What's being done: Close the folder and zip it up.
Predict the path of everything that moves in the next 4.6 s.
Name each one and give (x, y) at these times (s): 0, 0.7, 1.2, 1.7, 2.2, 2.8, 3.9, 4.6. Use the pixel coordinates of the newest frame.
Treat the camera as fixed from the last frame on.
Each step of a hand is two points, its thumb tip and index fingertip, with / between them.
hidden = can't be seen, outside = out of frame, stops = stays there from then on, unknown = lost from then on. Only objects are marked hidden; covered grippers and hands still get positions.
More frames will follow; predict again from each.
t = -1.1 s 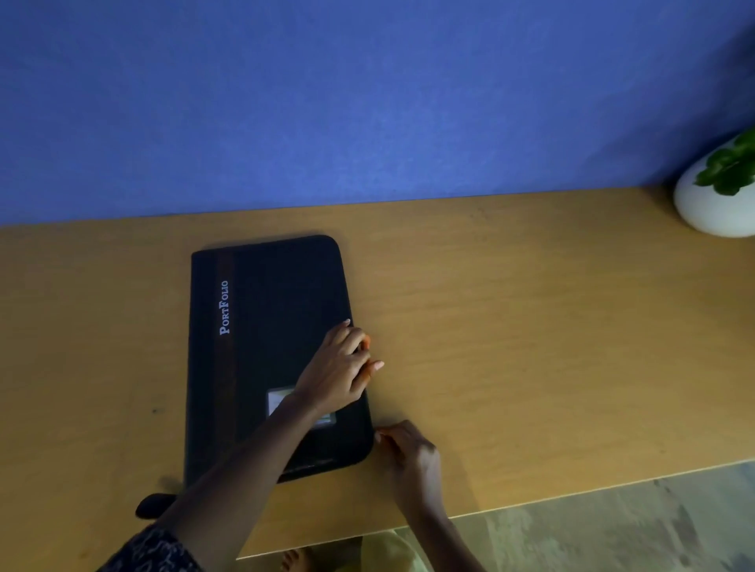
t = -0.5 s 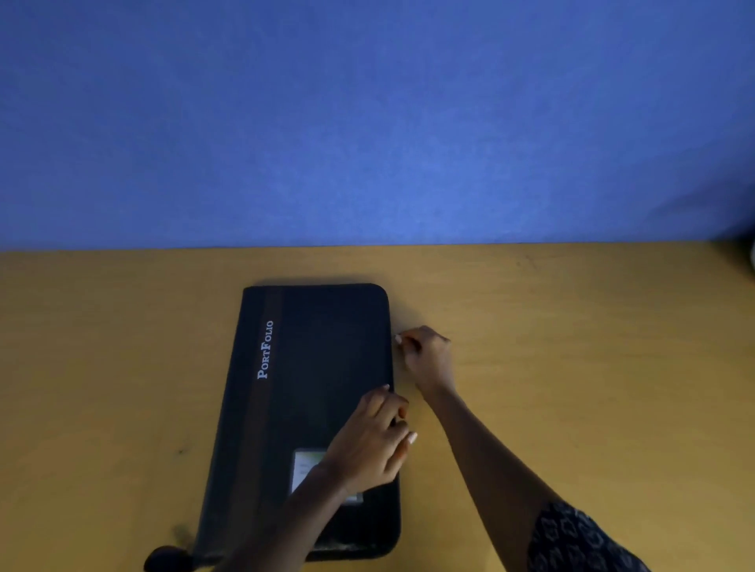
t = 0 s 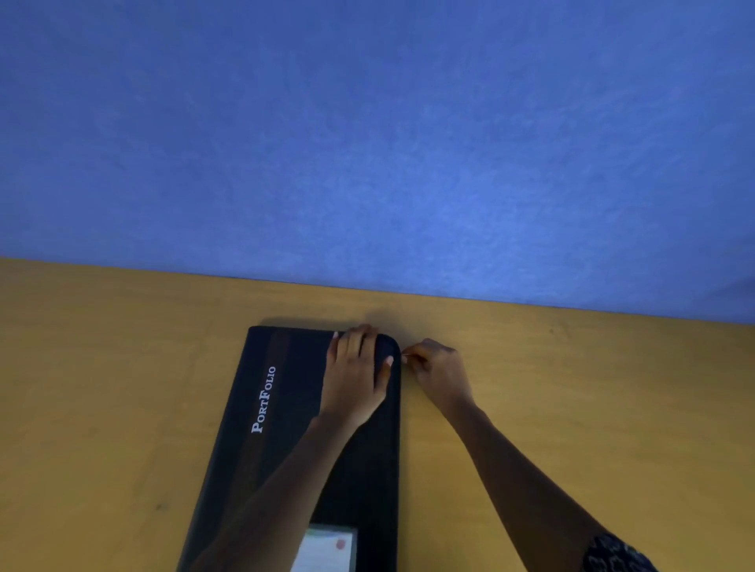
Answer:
black zippered portfolio folder: (306, 466) (306, 466) (306, 466) (312, 457) (323, 465) (312, 470) (160, 382) (160, 380)
right hand: (408, 357)/(404, 355) (339, 316)/(336, 319) (262, 315)/(261, 316) (384, 361)/(388, 350) (380, 465)/(401, 458) (361, 535)/(374, 529) (210, 411)/(225, 407) (201, 412)/(224, 410)

